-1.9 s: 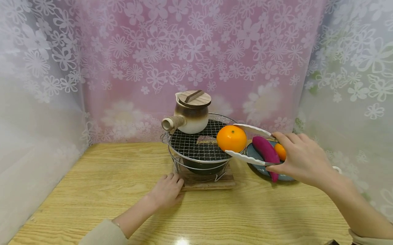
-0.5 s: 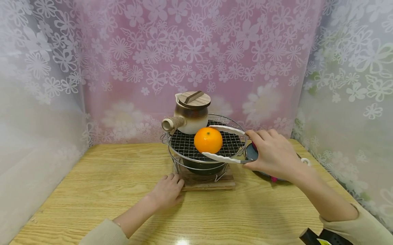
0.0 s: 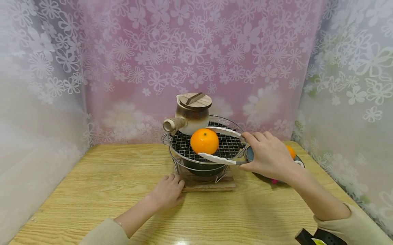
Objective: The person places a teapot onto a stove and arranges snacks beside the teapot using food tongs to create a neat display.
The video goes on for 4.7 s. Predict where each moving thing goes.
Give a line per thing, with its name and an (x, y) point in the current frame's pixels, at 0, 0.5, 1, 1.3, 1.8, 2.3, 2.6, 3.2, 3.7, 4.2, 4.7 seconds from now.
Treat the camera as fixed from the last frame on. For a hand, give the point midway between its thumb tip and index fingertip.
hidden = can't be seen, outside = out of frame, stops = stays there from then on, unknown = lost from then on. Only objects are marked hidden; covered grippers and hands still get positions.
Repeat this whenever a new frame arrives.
white-tipped metal tongs: (240, 150) (233, 149) (228, 149) (227, 149) (223, 149) (221, 148) (221, 149) (223, 148) (232, 146) (240, 145) (253, 144)
orange: (204, 142) (198, 141) (194, 140) (193, 141) (191, 140) stops
right hand: (245, 150) (238, 149) (232, 149) (231, 149) (227, 149) (225, 149) (225, 150) (227, 149) (234, 145) (241, 144) (254, 143)

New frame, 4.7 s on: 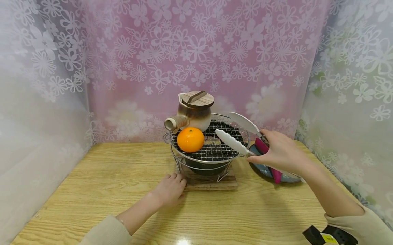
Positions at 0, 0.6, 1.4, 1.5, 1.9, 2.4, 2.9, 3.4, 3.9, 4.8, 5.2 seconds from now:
white-tipped metal tongs: (255, 144) (276, 145) (287, 145) (288, 146) (296, 148) (299, 151) (302, 153) (308, 156) (314, 161) (317, 165) (315, 165)
right hand: (257, 143) (275, 144) (287, 143) (289, 144) (295, 150) (300, 151) (303, 153) (309, 158) (316, 168) (322, 172) (320, 172)

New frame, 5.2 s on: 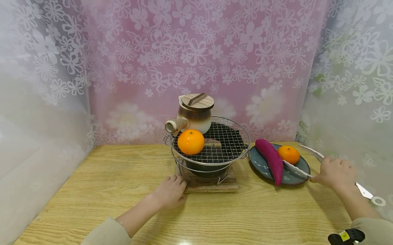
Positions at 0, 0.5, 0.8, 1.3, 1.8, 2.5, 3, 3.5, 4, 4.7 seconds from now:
white-tipped metal tongs: (316, 167) (312, 166) (312, 167) (318, 165) (324, 165) (325, 161) (321, 158) (317, 156) (314, 153) (309, 150)
orange: (289, 155) (289, 155) (289, 154) (294, 152) (297, 151) (295, 147) (288, 143) (284, 142) (280, 137) (273, 134)
right hand: (321, 174) (316, 173) (317, 172) (323, 172) (328, 173) (330, 168) (324, 161) (320, 159) (317, 155) (311, 150)

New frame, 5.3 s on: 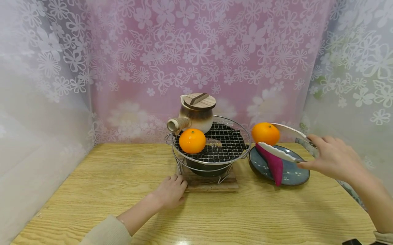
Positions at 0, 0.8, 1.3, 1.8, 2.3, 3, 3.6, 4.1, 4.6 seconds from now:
white-tipped metal tongs: (303, 150) (292, 150) (283, 151) (273, 151) (266, 152) (259, 154) stops
orange: (266, 134) (253, 136) (244, 139) (234, 141) (226, 144) (221, 147) stops
right hand: (304, 150) (292, 152) (284, 152) (275, 152) (268, 153) (262, 154) stops

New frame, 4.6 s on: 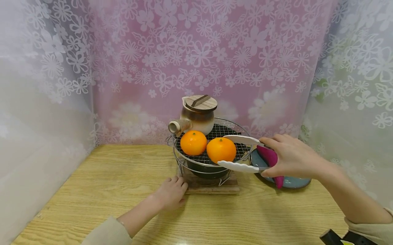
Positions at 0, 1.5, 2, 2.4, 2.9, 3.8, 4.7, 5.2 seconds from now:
white-tipped metal tongs: (261, 156) (297, 156) (297, 158) (293, 159) (289, 163) (283, 168) stops
right hand: (263, 156) (297, 158) (298, 159) (295, 169) (291, 173) (286, 178) (290, 179) (291, 178)

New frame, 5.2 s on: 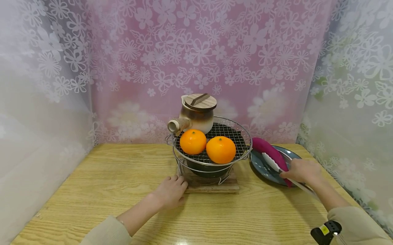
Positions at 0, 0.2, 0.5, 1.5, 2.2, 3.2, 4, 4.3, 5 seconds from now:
white-tipped metal tongs: (286, 165) (287, 163) (288, 162) (288, 153) (287, 144) (280, 131) (270, 125) (266, 124) (257, 125)
purple sweet potato: (274, 155) (275, 154) (276, 152) (274, 142) (270, 131) (263, 119) (253, 114) (249, 116) (242, 116)
right hand: (291, 176) (292, 175) (292, 173) (291, 164) (291, 154) (285, 143) (275, 137) (272, 138) (263, 136)

